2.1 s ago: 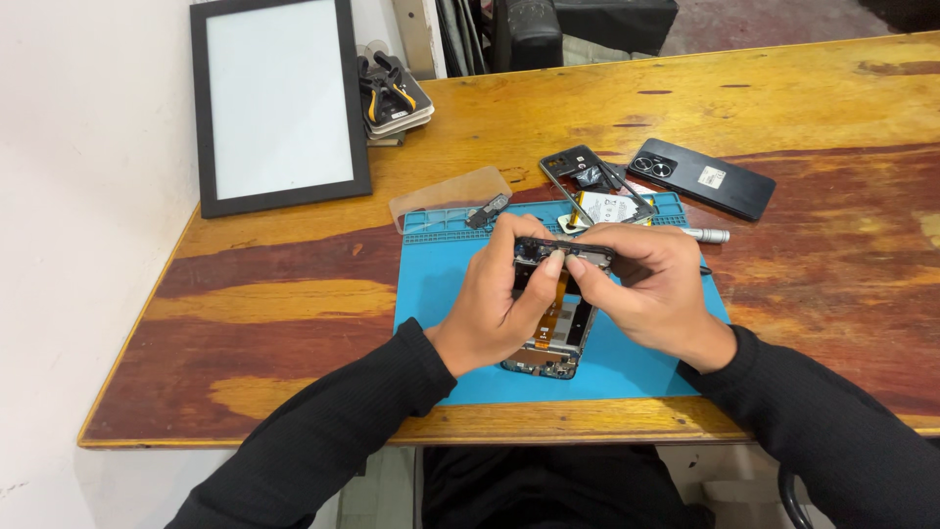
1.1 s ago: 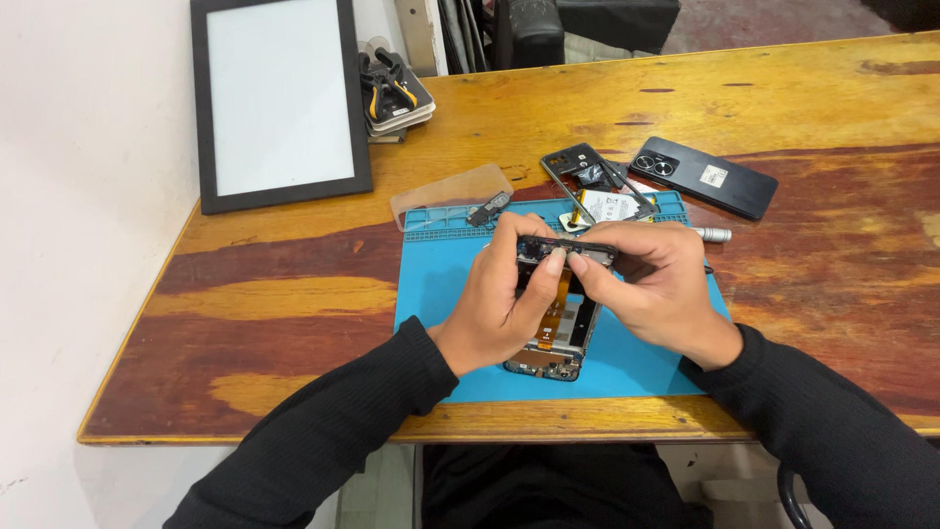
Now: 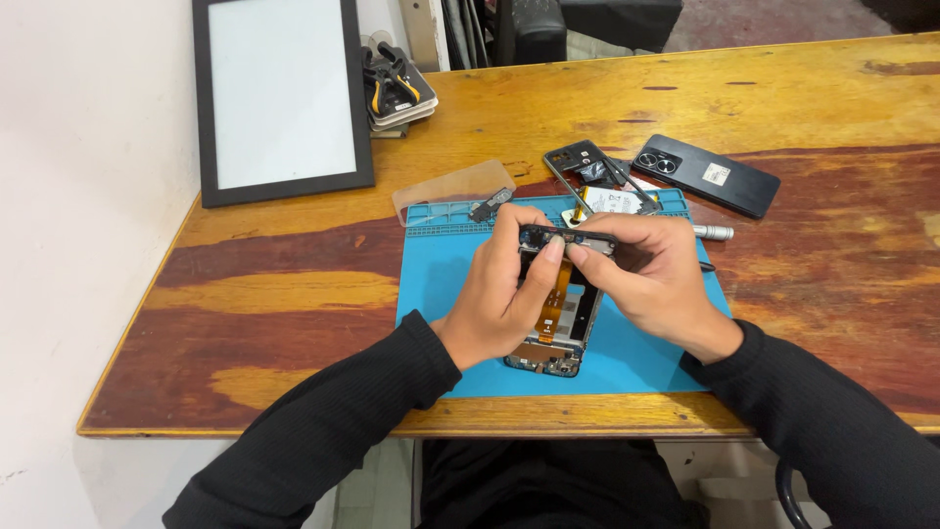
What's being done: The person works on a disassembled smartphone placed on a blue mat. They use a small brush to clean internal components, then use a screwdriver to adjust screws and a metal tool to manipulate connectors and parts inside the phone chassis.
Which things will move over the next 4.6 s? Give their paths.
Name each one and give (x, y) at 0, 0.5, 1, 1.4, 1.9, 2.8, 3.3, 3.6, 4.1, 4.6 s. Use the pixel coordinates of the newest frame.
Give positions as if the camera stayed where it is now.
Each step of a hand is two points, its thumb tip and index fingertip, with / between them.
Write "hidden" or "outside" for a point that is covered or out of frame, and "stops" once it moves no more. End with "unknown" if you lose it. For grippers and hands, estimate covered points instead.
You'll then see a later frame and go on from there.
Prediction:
open smartphone chassis with orange flex cable: (557, 301) (556, 299) (555, 300) (554, 297) (554, 295) (556, 284) (548, 284) (535, 284) (509, 292) (510, 296)
left hand: (558, 249)/(545, 235) (546, 244)/(541, 231) (552, 255)/(539, 228) (556, 252)/(540, 231) (550, 248)/(537, 226) (553, 242)/(555, 209) (551, 262)/(551, 203) (545, 259)/(542, 202) (534, 270)/(537, 208) (529, 263)/(526, 231)
right hand: (576, 255)/(562, 247) (579, 251)/(563, 241) (579, 256)/(565, 246) (573, 252)/(565, 243) (576, 250)/(562, 240) (586, 226)/(570, 218) (574, 239)/(563, 219) (567, 238)/(565, 225) (563, 249)/(554, 232) (569, 267)/(581, 264)

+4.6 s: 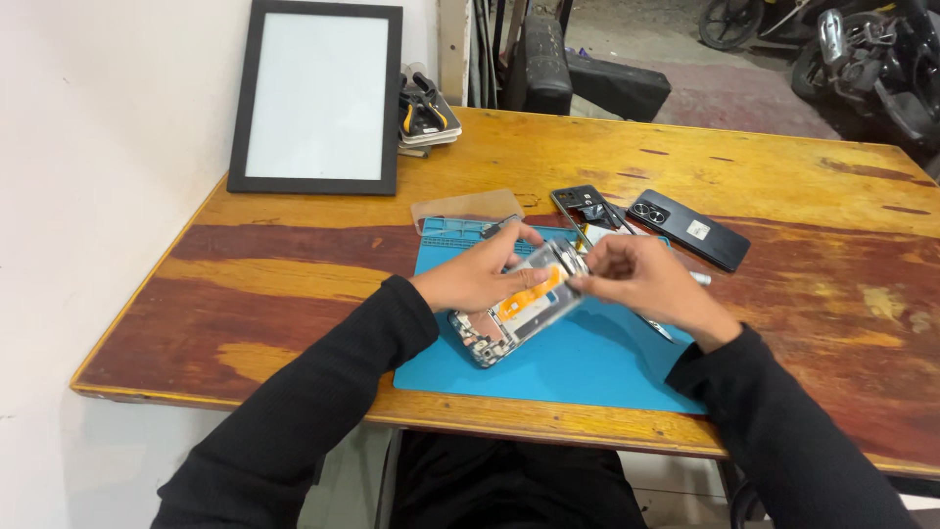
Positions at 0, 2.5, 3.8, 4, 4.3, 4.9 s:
open smartphone chassis with orange flex cable: (519, 306) (506, 342) (501, 342) stops
left hand: (544, 276)/(540, 248) outside (582, 417)/(567, 333) (585, 416)/(568, 337) (579, 405)/(569, 338) (574, 401)/(570, 334)
right hand: (577, 285)/(587, 285) (598, 298)/(589, 309) (587, 313)/(587, 319) stops

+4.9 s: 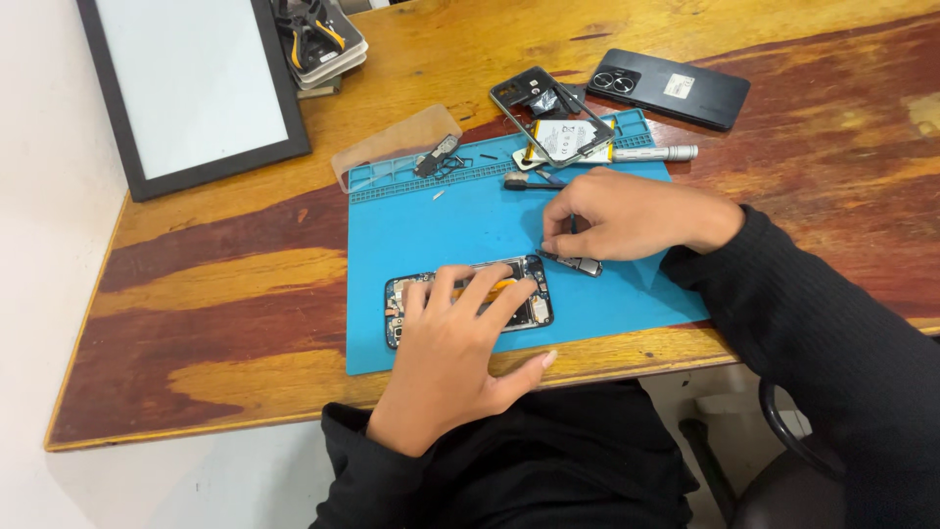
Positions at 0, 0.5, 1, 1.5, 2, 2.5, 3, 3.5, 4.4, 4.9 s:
right hand: (547, 251)/(558, 259) (545, 255)/(557, 259) (544, 255)/(559, 260) (555, 251)/(548, 248) (575, 298)/(551, 296) (573, 290)/(539, 289) (564, 329)/(539, 287) (565, 331)/(540, 293) (561, 327)/(543, 287) (556, 321)/(544, 289)

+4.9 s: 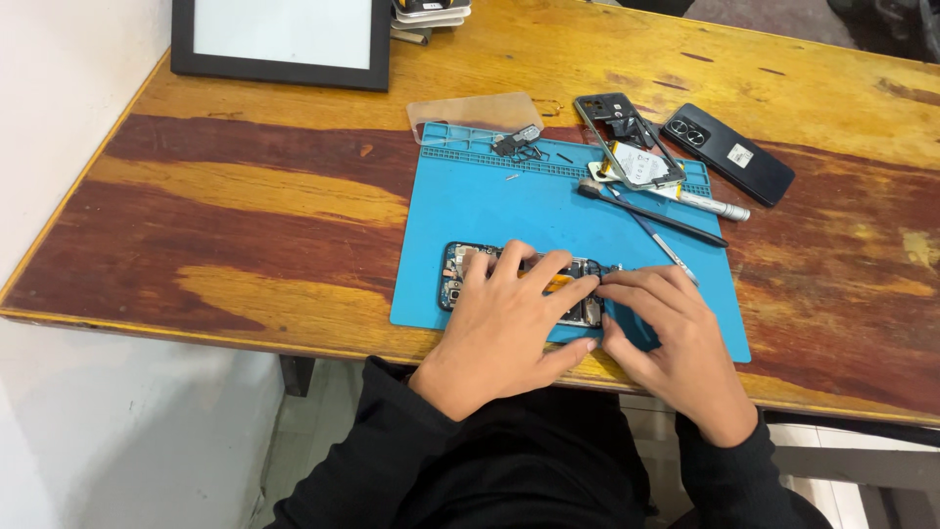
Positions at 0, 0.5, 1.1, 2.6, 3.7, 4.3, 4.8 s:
left hand: (587, 349)/(590, 280) (588, 348)/(591, 285) (589, 347)/(592, 275) (590, 345)/(589, 273) (590, 341)/(581, 263) stops
right hand: (605, 323)/(605, 291) (611, 315)/(610, 292) (619, 321)/(612, 297) (626, 316)/(613, 294) (638, 315)/(613, 286) (639, 314)/(611, 288) (646, 314)/(611, 291)

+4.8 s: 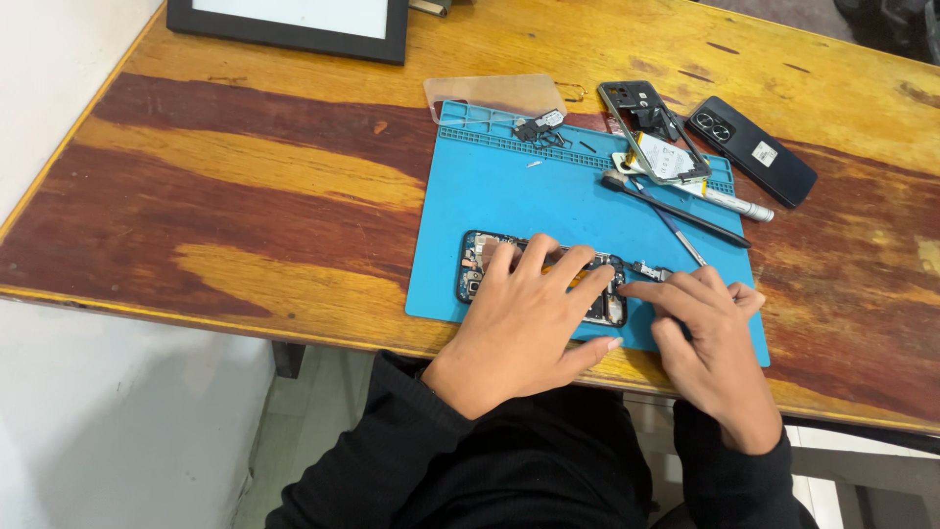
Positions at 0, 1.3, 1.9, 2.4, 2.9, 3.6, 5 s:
open smartphone chassis with orange flex cable: (542, 278) (541, 277) (541, 277) (541, 275) (541, 276) (542, 277) (551, 297)
small black speaker module: (651, 270) (651, 270) (651, 270) (651, 270) (651, 270) (651, 270) (628, 295)
left hand: (608, 348)/(603, 270) (605, 345)/(612, 278) (608, 344)/(608, 273) (608, 341)/(606, 274) (610, 341)/(605, 274) (610, 343)/(613, 271) (620, 359)/(620, 282)
right hand: (663, 323)/(628, 297) (654, 321)/(627, 292) (653, 315)/(627, 288) (648, 310)/(628, 292) (643, 312)/(628, 289) (655, 324)/(633, 299) (615, 305)/(641, 287)

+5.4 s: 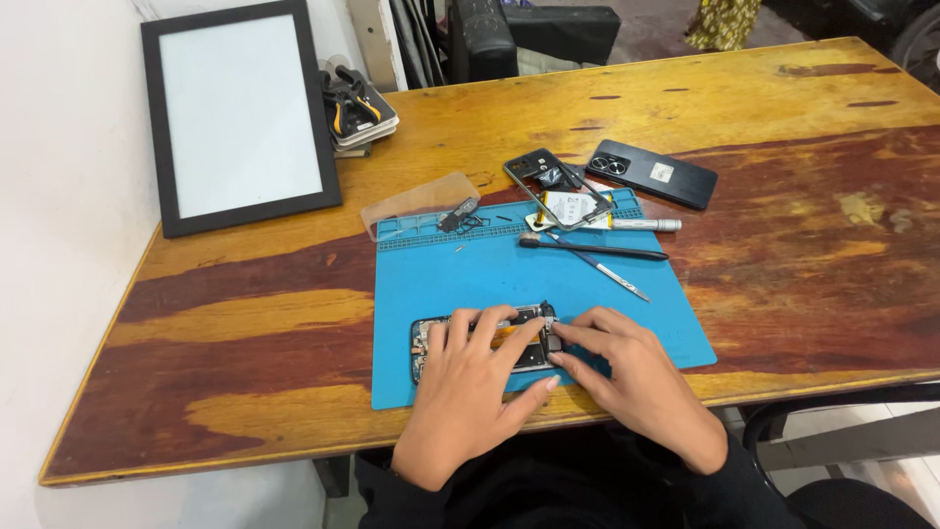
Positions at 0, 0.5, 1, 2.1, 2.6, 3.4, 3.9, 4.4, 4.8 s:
small black speaker module: (551, 329) (549, 328) (550, 324) (549, 351) stops
black-handled cleaning brush: (593, 247) (593, 247) (593, 247) (536, 288) (387, 290) (326, 306) stops
slim blue and silver pry tool: (598, 266) (598, 266) (598, 266) (598, 266) (591, 266) (496, 251) (399, 313) (395, 330) (413, 278)
left hand: (550, 385)/(534, 322) (545, 384)/(521, 314) (435, 372)/(399, 317) (466, 394)/(398, 298) (388, 350)/(392, 339) (407, 349)/(374, 315) (422, 355)/(374, 322) stops
right hand: (552, 361)/(549, 326) (561, 348)/(558, 323) (569, 337)/(564, 315) (581, 297)/(573, 277) (606, 264)/(606, 247) (506, 259)/(496, 252) (405, 323)/(397, 325) (397, 339)/(389, 344) (410, 281)/(398, 278)

